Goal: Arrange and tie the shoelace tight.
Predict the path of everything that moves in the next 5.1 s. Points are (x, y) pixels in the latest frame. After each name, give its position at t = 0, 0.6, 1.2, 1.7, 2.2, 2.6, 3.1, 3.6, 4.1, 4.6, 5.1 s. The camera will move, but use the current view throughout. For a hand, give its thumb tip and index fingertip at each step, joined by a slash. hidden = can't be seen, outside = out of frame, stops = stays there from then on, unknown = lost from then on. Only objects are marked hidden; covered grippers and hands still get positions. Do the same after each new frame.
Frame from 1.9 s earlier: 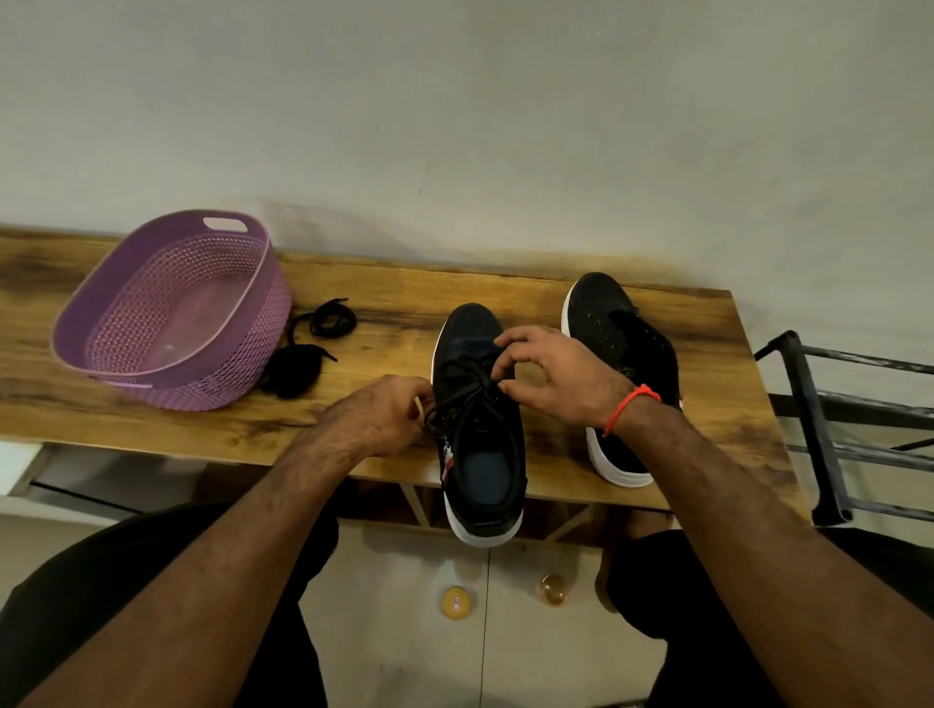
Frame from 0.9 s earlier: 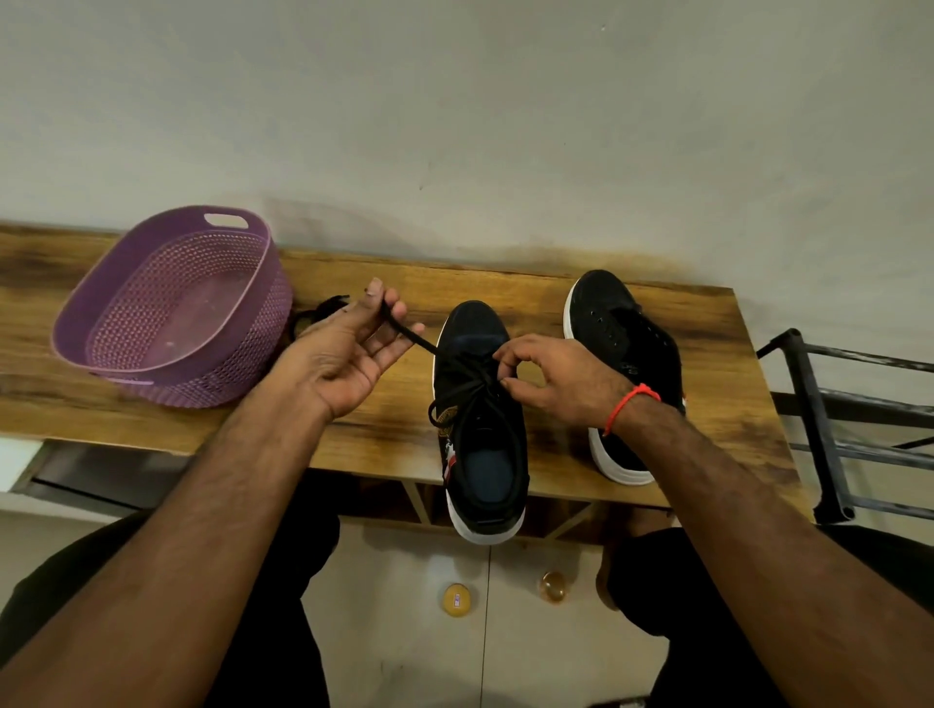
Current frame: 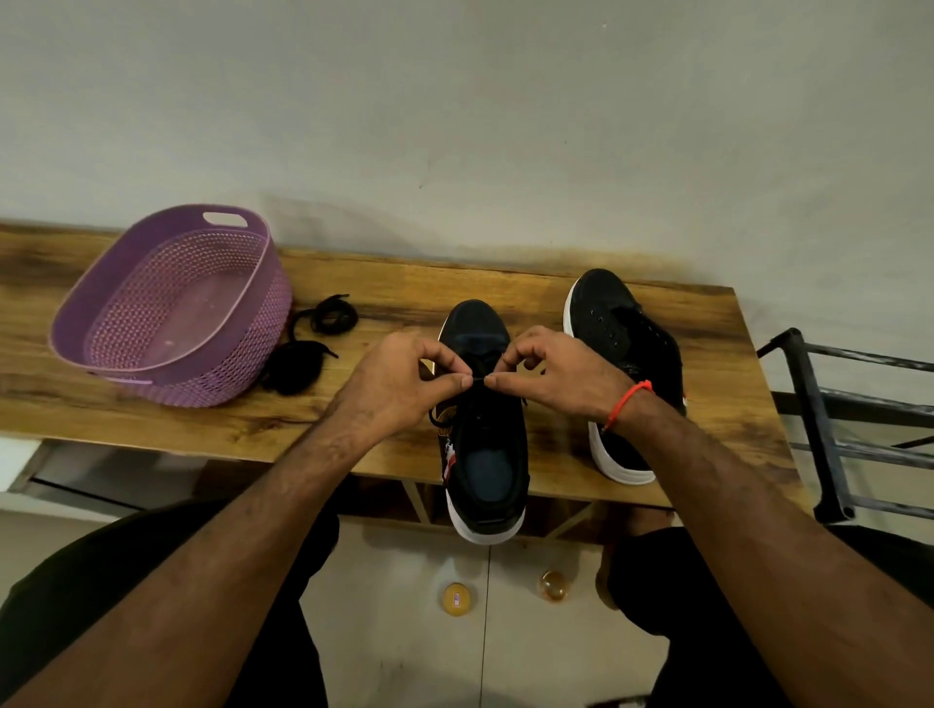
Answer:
left hand: (472, 378)/(468, 376) (477, 381)/(473, 375) (482, 390)/(470, 368) (447, 387)/(453, 364) (463, 360)/(479, 352) (465, 373)/(474, 353) (469, 371)/(487, 359) (468, 369)/(471, 361) (464, 378)/(473, 365) stops
right hand: (484, 378)/(496, 378) (494, 370)/(491, 370) (494, 373)/(490, 373) (543, 344)/(538, 348) (508, 362)/(514, 364) (500, 387)/(503, 384) (494, 389)/(496, 387) (502, 391)/(504, 389) (511, 402)/(518, 403) (492, 390)/(499, 390) (493, 391)/(498, 390)

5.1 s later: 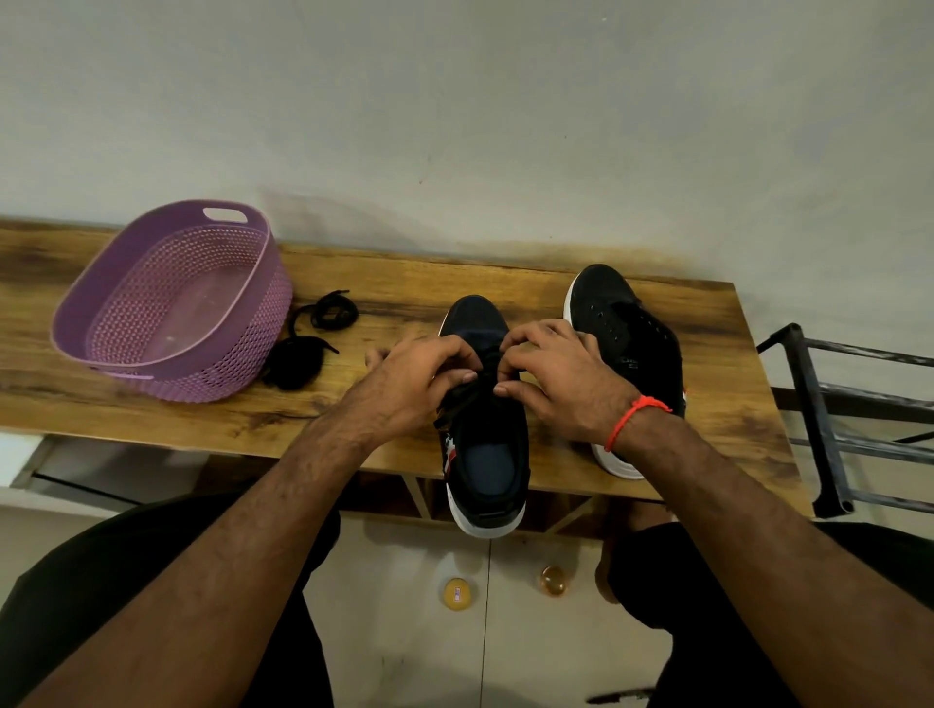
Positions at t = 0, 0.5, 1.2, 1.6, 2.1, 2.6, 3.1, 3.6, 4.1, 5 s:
black sneaker with white sole and brown tag: (483, 415) (483, 415) (483, 415) (475, 402) (463, 376) (459, 363) (455, 363) (455, 363) (455, 363) (470, 362)
black shoelace: (485, 380) (481, 379) (470, 332) stops
long black shoelace: hidden hidden hidden hidden hidden hidden hidden hidden (205, 252) (648, 245)
left hand: (469, 368)/(479, 363) (471, 360)/(473, 353) (452, 389)/(433, 359) (467, 433)/(462, 368) (446, 384)/(440, 332) (444, 369)/(441, 318) (194, 232)/(211, 226) (223, 327)/(217, 324) (199, 260)/(188, 251) (515, 352)/(504, 303)
right hand: (493, 386)/(498, 384) (494, 383)/(502, 382) (498, 422)/(508, 369) (490, 415)/(489, 383) (469, 392)/(470, 360) (470, 369)/(467, 344) (513, 304)/(504, 281) (487, 317)/(475, 296) (466, 317)/(451, 292) (647, 246)/(640, 232)

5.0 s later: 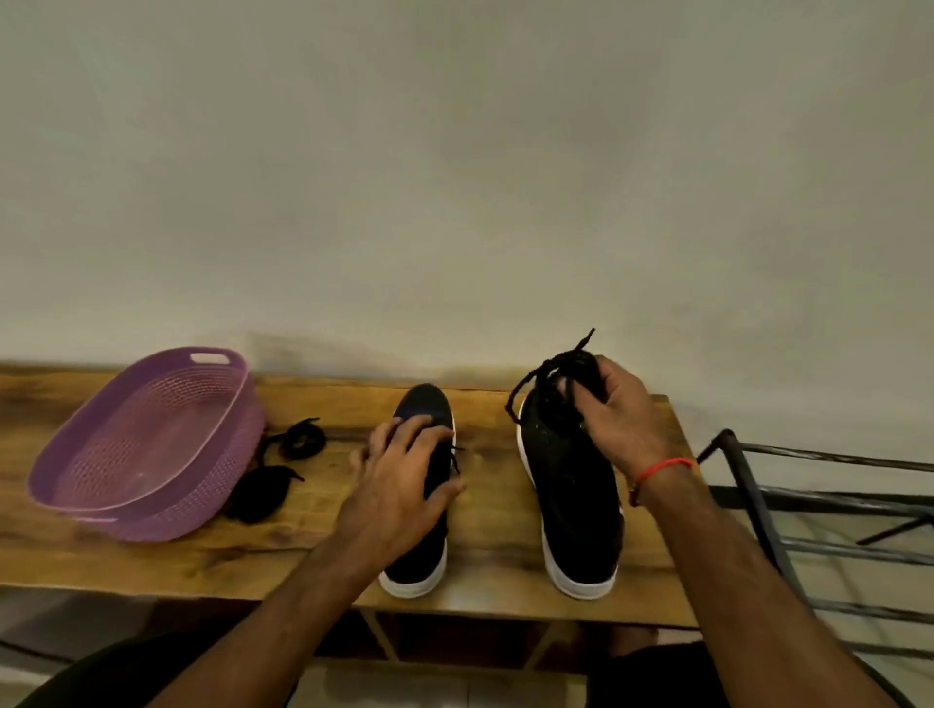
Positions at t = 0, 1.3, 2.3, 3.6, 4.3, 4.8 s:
black sneaker with white sole and brown tag: (420, 488) (345, 499) stops
black sneaker with white sole: (572, 482) (464, 537) stops
long black shoelace: (562, 380) (499, 424) (457, 446) (565, 371) (552, 418) (516, 456)
left hand: (460, 477)/(450, 431) (442, 433)/(443, 438) (446, 439)/(451, 426) (404, 425)/(415, 411) (422, 435)/(428, 422) (421, 429)/(421, 419)
right hand: (561, 381)/(554, 370) (500, 423)/(487, 413) (450, 462)/(443, 458) (586, 363)/(579, 368) (568, 373)/(561, 380) (498, 423)/(497, 440)

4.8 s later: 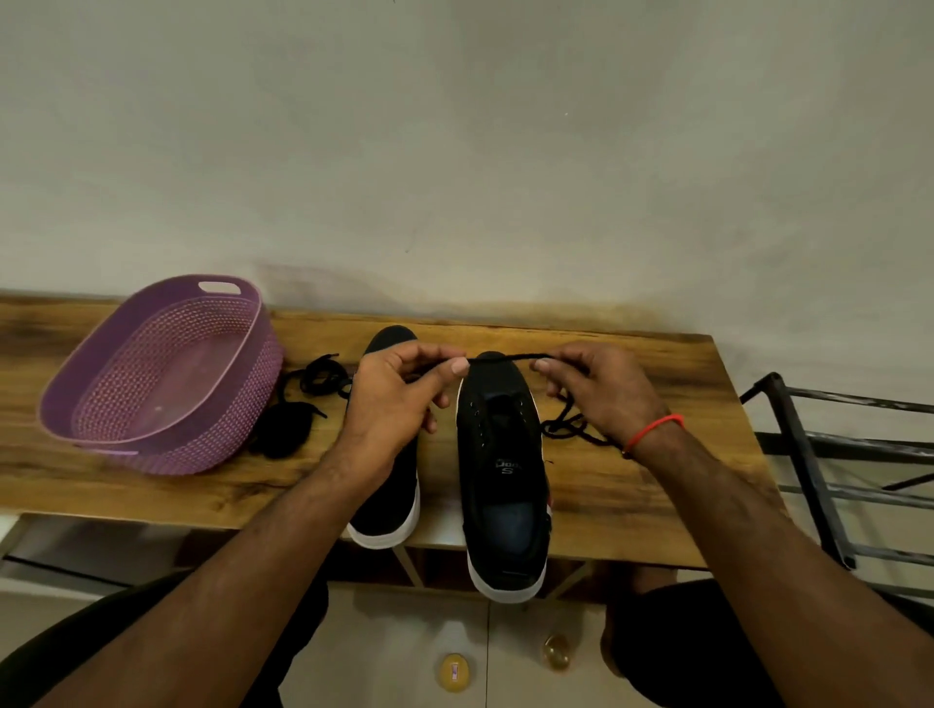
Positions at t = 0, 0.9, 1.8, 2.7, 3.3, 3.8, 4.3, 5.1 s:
black sneaker with white sole: (502, 476) (504, 474) (513, 493) stops
long black shoelace: (562, 394) (593, 373) (592, 394) (465, 412) (466, 413) (455, 413) (464, 415) (532, 379)
left hand: (458, 363)/(457, 353) (486, 406)/(465, 424) (460, 412)/(475, 425) (338, 282)/(373, 289) (457, 397)/(452, 410) (432, 363)/(414, 332) (460, 401)/(457, 399) (527, 379)/(537, 389)
right hand: (540, 359)/(539, 377) (512, 405)/(507, 396) (477, 408)/(475, 410) (466, 422)/(471, 404) (476, 419)/(474, 399) (478, 412)/(465, 403) (501, 409)/(490, 394) (518, 362)/(507, 346)

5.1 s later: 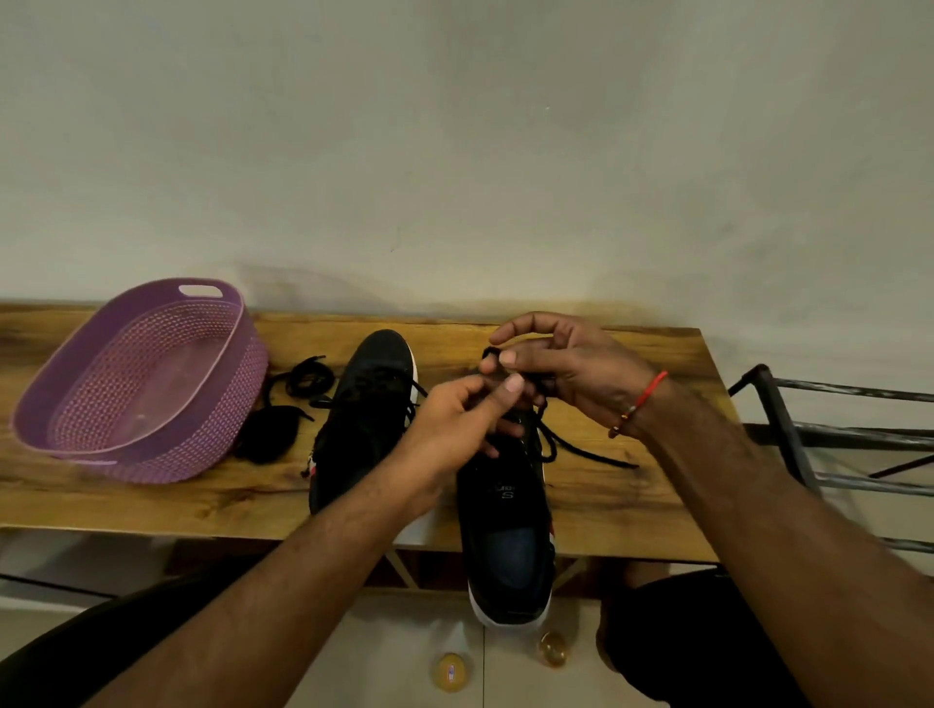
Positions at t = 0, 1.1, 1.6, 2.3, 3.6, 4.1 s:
long black shoelace: (518, 377) (498, 361) (406, 312) (451, 383) (519, 412) (522, 413)
left hand: (513, 376)/(524, 387) (475, 345)/(494, 358) (327, 298)/(330, 293) (466, 374)/(478, 356) (512, 415)/(511, 411) (515, 416)/(510, 413)
right hand: (503, 360)/(492, 344) (517, 360)/(501, 350) (578, 330)/(571, 332) (498, 384)/(508, 360) (540, 418)/(523, 416) (539, 419)/(526, 414)

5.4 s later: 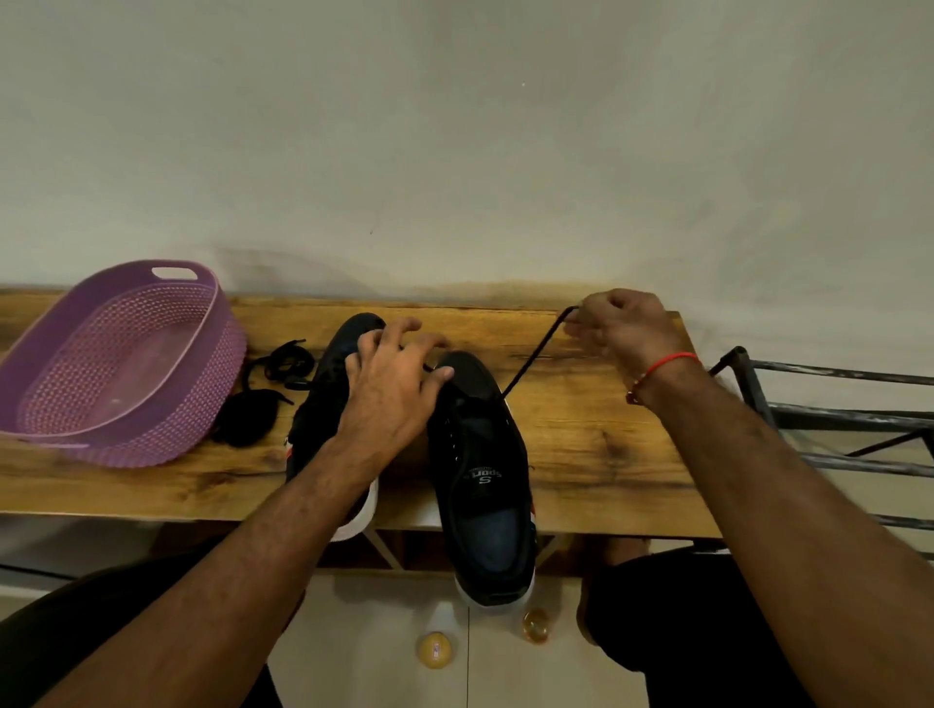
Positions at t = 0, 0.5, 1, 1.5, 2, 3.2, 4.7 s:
long black shoelace: (525, 368) (534, 374) (521, 402) (504, 377) (540, 361) (509, 264) outside
left hand: (453, 369)/(449, 339) (423, 417)/(433, 390) (426, 418)/(422, 387) (432, 418)/(425, 398) (426, 384)/(425, 382) (434, 131)/(496, 44) unknown
right hand: (582, 303)/(576, 314) (602, 302)/(597, 297) (585, 276)/(580, 274) (515, 356)/(518, 366) (647, 225)/(626, 243) (634, 99)/(547, 53) unknown

